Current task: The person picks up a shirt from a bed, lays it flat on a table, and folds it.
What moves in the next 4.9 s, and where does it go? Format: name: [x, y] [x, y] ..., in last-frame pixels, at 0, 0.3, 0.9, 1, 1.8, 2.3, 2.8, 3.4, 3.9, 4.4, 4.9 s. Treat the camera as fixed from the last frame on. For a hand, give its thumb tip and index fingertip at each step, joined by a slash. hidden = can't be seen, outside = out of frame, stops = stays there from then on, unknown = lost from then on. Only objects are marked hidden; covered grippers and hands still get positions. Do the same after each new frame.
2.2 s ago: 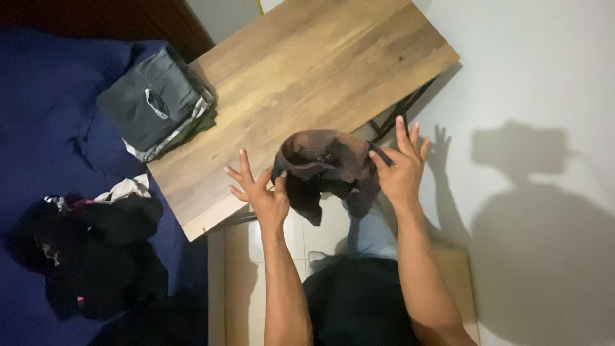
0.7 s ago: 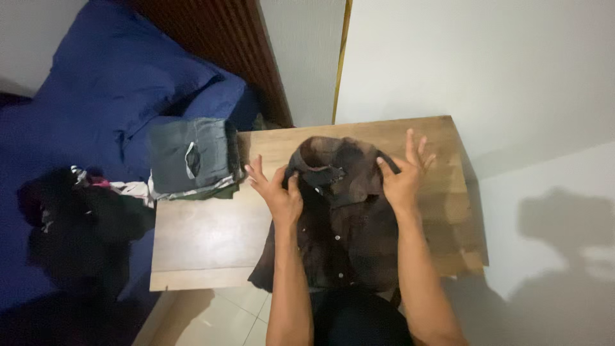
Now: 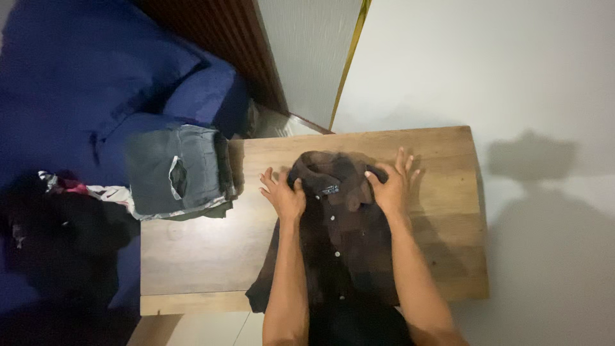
brown and black plaid shirt: [338, 245] [338, 234] [342, 232] [344, 231] [343, 234] [342, 234] [343, 235] [343, 230] [343, 227] [339, 229] [336, 224]
left hand: [299, 182]/[291, 171] [302, 176]/[293, 151] [306, 166]/[300, 165] [304, 160]/[299, 164] [296, 168]/[297, 160] [305, 168]/[290, 165] [303, 167]/[289, 158] [319, 179]/[312, 170] [320, 187]/[315, 174] [327, 193]/[322, 176] [319, 185]/[310, 165]
right hand: [367, 177]/[377, 170] [358, 172]/[349, 160] [346, 170]/[348, 165] [346, 165]/[347, 161] [321, 164]/[322, 158] [322, 159]/[326, 153] [322, 159]/[326, 152] [354, 180]/[344, 170] [343, 168]/[346, 158] [337, 191]/[338, 174] [332, 186]/[328, 170]

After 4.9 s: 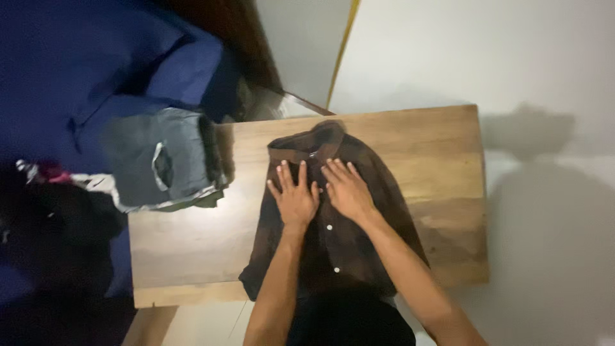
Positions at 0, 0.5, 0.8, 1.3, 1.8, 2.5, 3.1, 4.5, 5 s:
brown and black plaid shirt: [332, 226] [335, 248] [334, 254] [334, 261] [365, 247] [403, 220] [400, 212] [421, 222] [415, 216]
left hand: [314, 183]/[304, 162] [330, 203]/[332, 182] [330, 209]/[331, 189] [323, 214]/[322, 193] [314, 208]/[306, 188] [327, 211]/[312, 197] [371, 190]/[353, 175] [369, 161]/[361, 157] [374, 162]/[357, 150]
right hand: [328, 185]/[324, 166] [342, 238]/[354, 215] [342, 257]/[364, 236] [345, 268]/[359, 249] [369, 223]/[372, 198] [380, 189]/[369, 169] [446, 196]/[460, 180] [404, 138]/[398, 122] [402, 153]/[402, 146]

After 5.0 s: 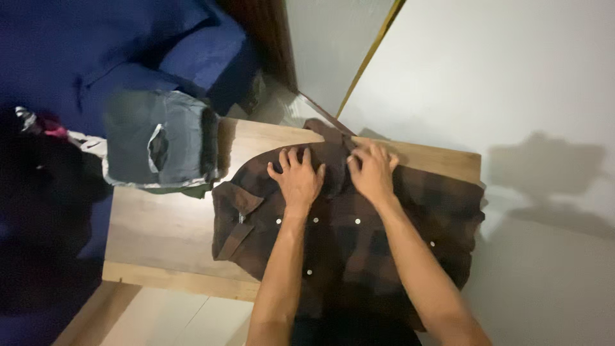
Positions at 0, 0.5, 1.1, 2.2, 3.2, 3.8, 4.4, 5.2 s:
brown and black plaid shirt: [354, 223] [354, 220] [353, 222] [345, 222] [332, 230] [339, 231] [342, 231] [344, 252]
left hand: [321, 163]/[306, 150] [313, 148]/[309, 150] [338, 162]/[345, 144] [337, 168]/[335, 150] [361, 190]/[351, 167] [352, 199]/[341, 178] [321, 218]/[308, 197] [342, 242]/[327, 222]
right hand: [350, 159]/[353, 153] [333, 127]/[334, 128] [371, 177]/[378, 167] [394, 180]/[400, 163] [429, 181]/[442, 173] [449, 176]/[451, 175] [395, 232]/[400, 215] [434, 265]/[451, 253]

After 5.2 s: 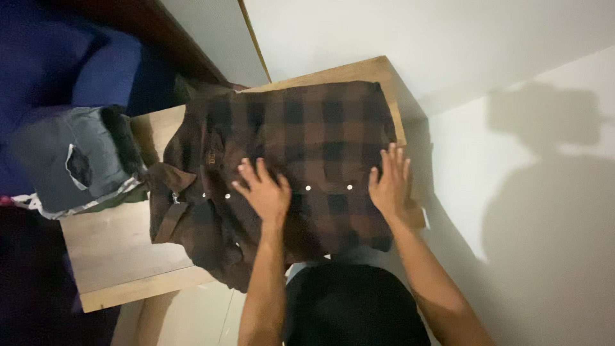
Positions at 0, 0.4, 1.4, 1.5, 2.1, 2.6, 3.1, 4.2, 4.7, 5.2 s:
brown and black plaid shirt: [283, 185] [274, 200] [274, 197] [273, 197] [275, 196] [274, 192] [270, 189] [263, 189] [262, 183] [260, 183]
left hand: [277, 176]/[254, 162] [370, 198]/[361, 186] [381, 208]/[381, 204] [379, 208]/[379, 207] [390, 180]/[380, 177] [386, 173]/[385, 171] [384, 169]/[382, 164] [246, 134]/[237, 120] [242, 119]/[233, 101] [231, 153]/[216, 139]
right hand: [374, 167]/[386, 150] [375, 184]/[382, 179] [368, 146]/[375, 148] [370, 142]/[376, 145] [369, 128]/[376, 131] [379, 120]/[382, 123] [365, 100]/[369, 102] [320, 128]/[328, 109] [321, 124]/[328, 102] [319, 161]/[331, 138]

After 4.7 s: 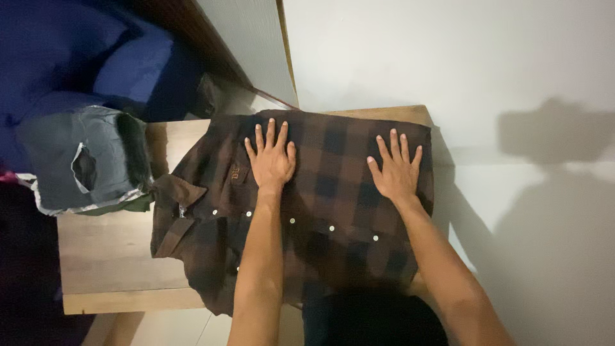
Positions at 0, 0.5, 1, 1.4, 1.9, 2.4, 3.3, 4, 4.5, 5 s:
brown and black plaid shirt: [300, 211] [298, 212] [299, 209] [302, 206] [304, 200] [307, 212] [324, 259] [291, 268] [277, 265] [273, 260]
left hand: [290, 143]/[284, 123] [274, 176]/[260, 160] [254, 184]/[237, 167] [253, 176]/[233, 161] [249, 168]/[230, 153] [296, 240]/[285, 219] outside/[262, 342] [186, 307]/[168, 303] [157, 295]/[149, 288] [156, 283]/[136, 278]
right hand: [371, 159]/[380, 137] [364, 197]/[379, 174] [365, 189]/[378, 164] [362, 170]/[373, 144] [364, 157]/[375, 132] [358, 237]/[362, 214] [296, 317]/[293, 291] [233, 318]/[232, 293] [226, 324]/[223, 300] [229, 316]/[226, 293]

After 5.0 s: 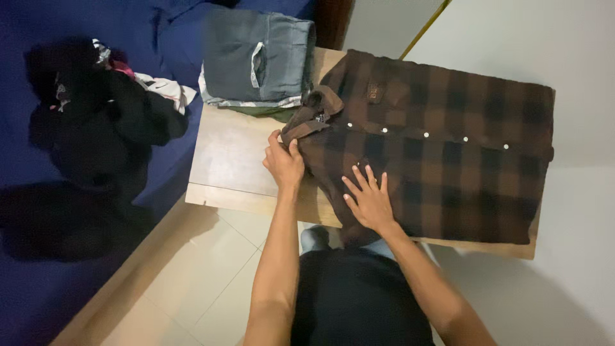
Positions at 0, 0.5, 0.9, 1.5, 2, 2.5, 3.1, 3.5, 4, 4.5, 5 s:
brown and black plaid shirt: [425, 148] [434, 145] [438, 148] [438, 153] [435, 150] [429, 156] [418, 162] [418, 160] [428, 147] [433, 142] [423, 141]
left hand: [295, 142]/[278, 130] [329, 186]/[321, 186] [330, 198]/[327, 195] [310, 215]/[307, 223] [311, 228]/[313, 237] [318, 226]/[309, 227] [302, 234]/[285, 222] [398, 245]/[388, 224] [373, 228]/[376, 216] [402, 192]/[404, 176] [406, 189]/[397, 167]
right hand: [346, 197]/[345, 178] [348, 185]/[347, 169] [353, 191]/[346, 173] [335, 207]/[325, 191] [333, 208]/[316, 182] [357, 210]/[353, 187] [418, 240]/[428, 219] [433, 241]/[444, 219] [445, 240]/[454, 219] [426, 192]/[425, 175] [444, 194]/[444, 176]

